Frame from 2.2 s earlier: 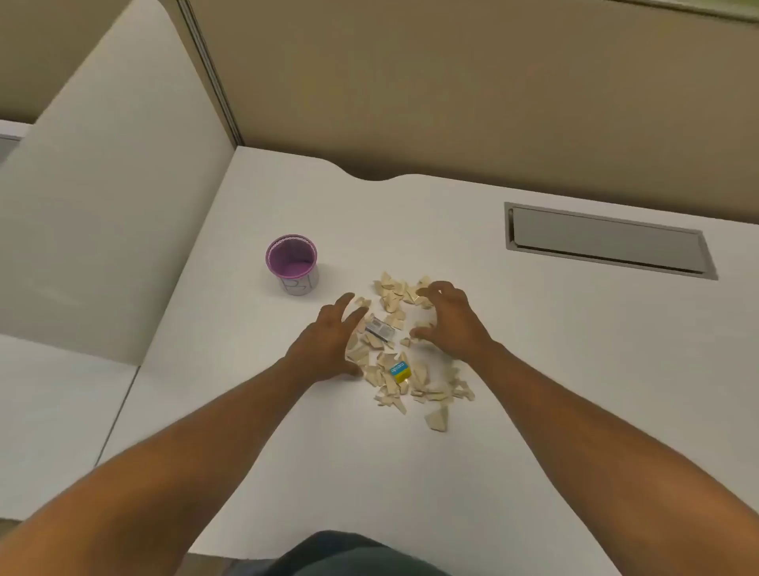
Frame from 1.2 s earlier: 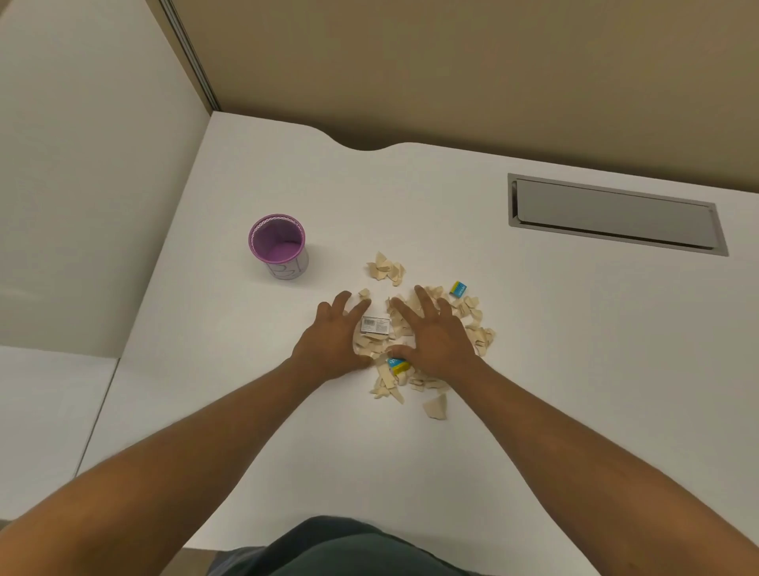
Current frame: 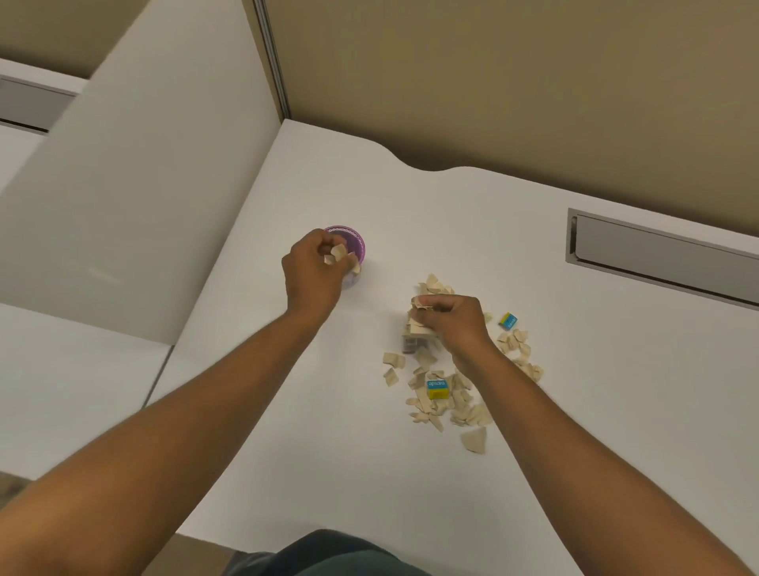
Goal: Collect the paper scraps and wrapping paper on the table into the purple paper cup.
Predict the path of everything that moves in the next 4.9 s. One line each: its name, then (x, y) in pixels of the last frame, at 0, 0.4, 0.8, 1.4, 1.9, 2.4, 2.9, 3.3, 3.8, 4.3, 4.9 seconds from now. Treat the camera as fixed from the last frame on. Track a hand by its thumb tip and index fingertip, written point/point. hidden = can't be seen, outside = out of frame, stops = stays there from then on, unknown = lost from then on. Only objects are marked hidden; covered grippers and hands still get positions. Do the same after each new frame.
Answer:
blue and yellow wrapper: (438, 388) (438, 388) (438, 388) (438, 388) (438, 388) (438, 388) (433, 388) (428, 386) (413, 364) (350, 275) (346, 264)
bunch of beige paper scraps: (419, 321) (403, 299) (333, 257) (341, 260) (341, 260) (341, 260) (341, 260) (341, 260) (341, 260) hidden hidden
bunch of beige paper scraps: (463, 406) (463, 406) (463, 406) (463, 406) (463, 406) (463, 406) (461, 383) (453, 380) (464, 373) (413, 308) (401, 311)
left hand: (352, 262)/(343, 251) (339, 248)/(334, 224) (315, 295)/(323, 288) (386, 364)/(385, 325) (425, 376)/(411, 326) (425, 437)/(425, 360) (426, 424)/(430, 367) (420, 393)/(426, 374) (404, 371)/(413, 362) (348, 285)/(349, 271) (353, 245)/(342, 226)
right hand: (411, 313)/(415, 301) (395, 292)/(397, 279) (342, 252)/(330, 246) (440, 267)/(420, 267) (455, 348)/(447, 338) (467, 445)/(505, 365) (451, 419)/(478, 347) (467, 401)/(451, 375) (461, 379)/(457, 370) (403, 312)/(407, 296) (390, 315)/(395, 299)

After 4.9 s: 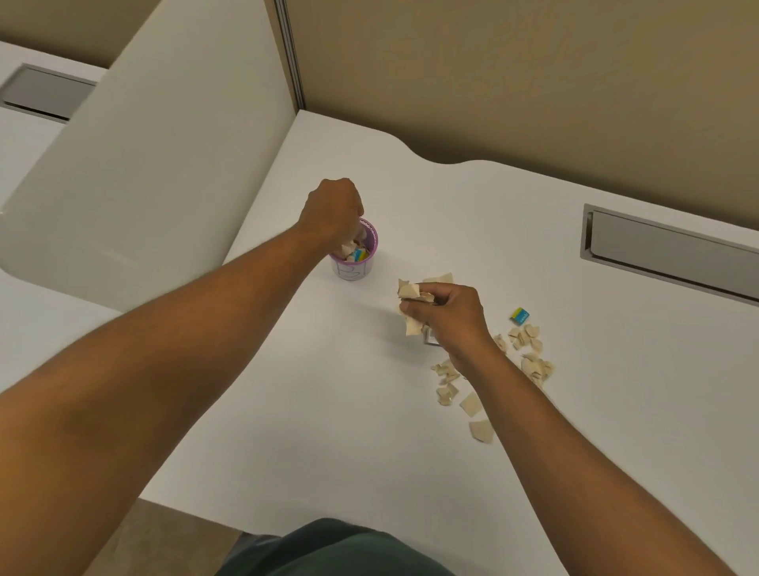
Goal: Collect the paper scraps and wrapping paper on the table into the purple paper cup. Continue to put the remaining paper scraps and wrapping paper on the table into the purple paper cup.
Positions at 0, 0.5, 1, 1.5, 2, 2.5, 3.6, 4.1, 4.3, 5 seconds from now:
bunch of beige paper scraps: (413, 302) (385, 254) (343, 243) (351, 244) (351, 244) (351, 244) hidden hidden hidden hidden
crumpled beige paper scraps: (436, 287) (436, 287) (436, 287) (436, 287) (436, 287) (409, 329) (351, 242) stops
bunch of small beige paper scraps: (530, 354) (530, 354) (530, 354) (530, 354) (530, 354) (530, 354) (530, 354) (530, 354) (530, 354) (511, 341)
left hand: (365, 235)/(355, 216) (313, 221)/(324, 218) (359, 335)/(363, 325) (369, 354)/(367, 328) (379, 420)/(352, 314) (379, 421)/(351, 313) (375, 421)/(354, 316) (378, 420)/(351, 312) (380, 421)/(352, 312) (384, 428)/(357, 323)
right hand: (402, 305)/(407, 290) (377, 259)/(379, 244) (353, 250)/(343, 236) (415, 244)/(408, 229) (396, 318)/(415, 279) (419, 328)/(410, 323) (364, 230)/(352, 229) (385, 304)/(369, 283) (402, 307)/(382, 287) (508, 355)/(535, 336)

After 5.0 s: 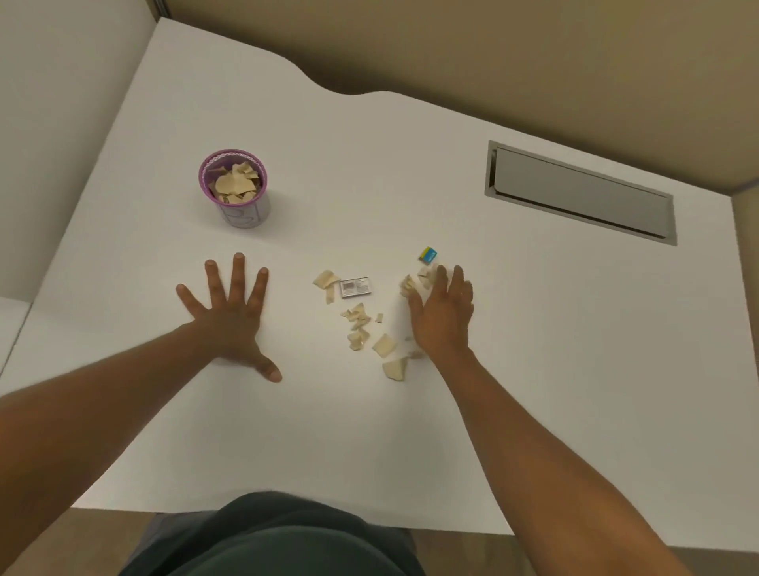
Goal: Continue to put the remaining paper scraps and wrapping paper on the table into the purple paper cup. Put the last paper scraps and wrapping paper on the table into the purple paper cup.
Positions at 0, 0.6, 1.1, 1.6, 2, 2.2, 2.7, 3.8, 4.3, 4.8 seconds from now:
bunch of small beige paper scraps: (421, 280) (393, 330) (370, 332) (304, 228) (225, 183) (234, 182) (234, 182) (234, 182) hidden hidden
bunch of torn beige paper scraps: (357, 325) (357, 325) (357, 325) (357, 325) (357, 325) (357, 325) hidden (286, 249) (223, 187) (228, 187)
right hand: (416, 293)/(442, 273) (386, 346)/(395, 309) (384, 342)/(376, 339) (292, 226)/(285, 211) (237, 191)/(220, 189) (235, 169)/(218, 159) (320, 321)/(309, 290) (302, 246)/(291, 243) (242, 187)/(236, 190) (240, 187)/(229, 173)

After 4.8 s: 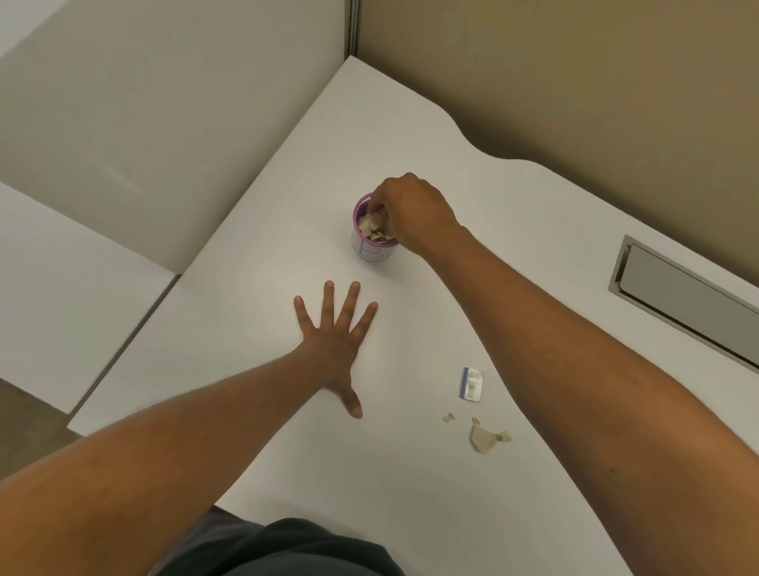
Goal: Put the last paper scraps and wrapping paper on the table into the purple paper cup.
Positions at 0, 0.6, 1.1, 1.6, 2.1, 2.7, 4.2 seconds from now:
white barcode wrapper: (471, 384) (472, 391) (418, 262) (395, 240) (379, 224) (379, 224) hidden
large beige paper scrap: (483, 438) (483, 438) (483, 438) (483, 438) (483, 438) (465, 416) (379, 221)
right hand: (385, 227)/(378, 211) (453, 396)/(463, 369) (403, 261)/(411, 247) (382, 223)/(378, 230) (487, 419)/(514, 381) (443, 418)/(476, 386) (391, 218)/(386, 214)

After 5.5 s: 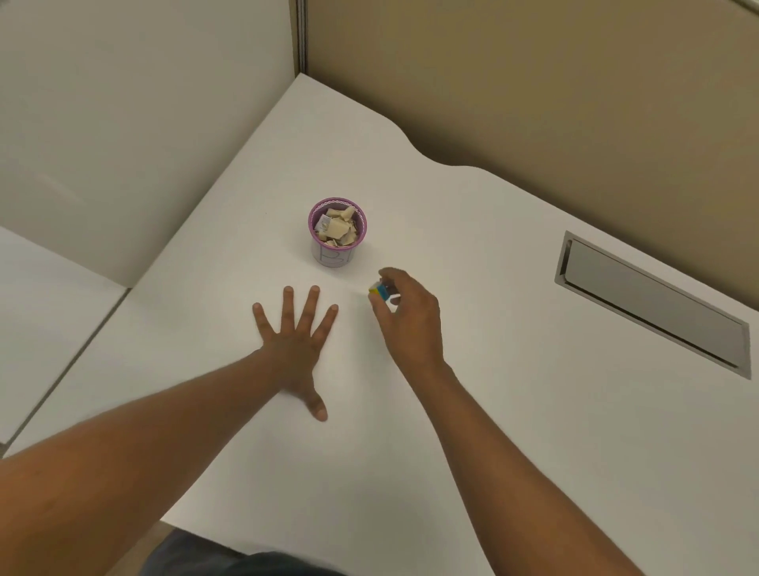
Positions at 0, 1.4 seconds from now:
small blue and yellow wrapper: (379, 291) (336, 223)
left hand: (335, 420)/(324, 300) (355, 366)/(343, 304)
right hand: (375, 293)/(382, 274) (471, 254)/(467, 223)

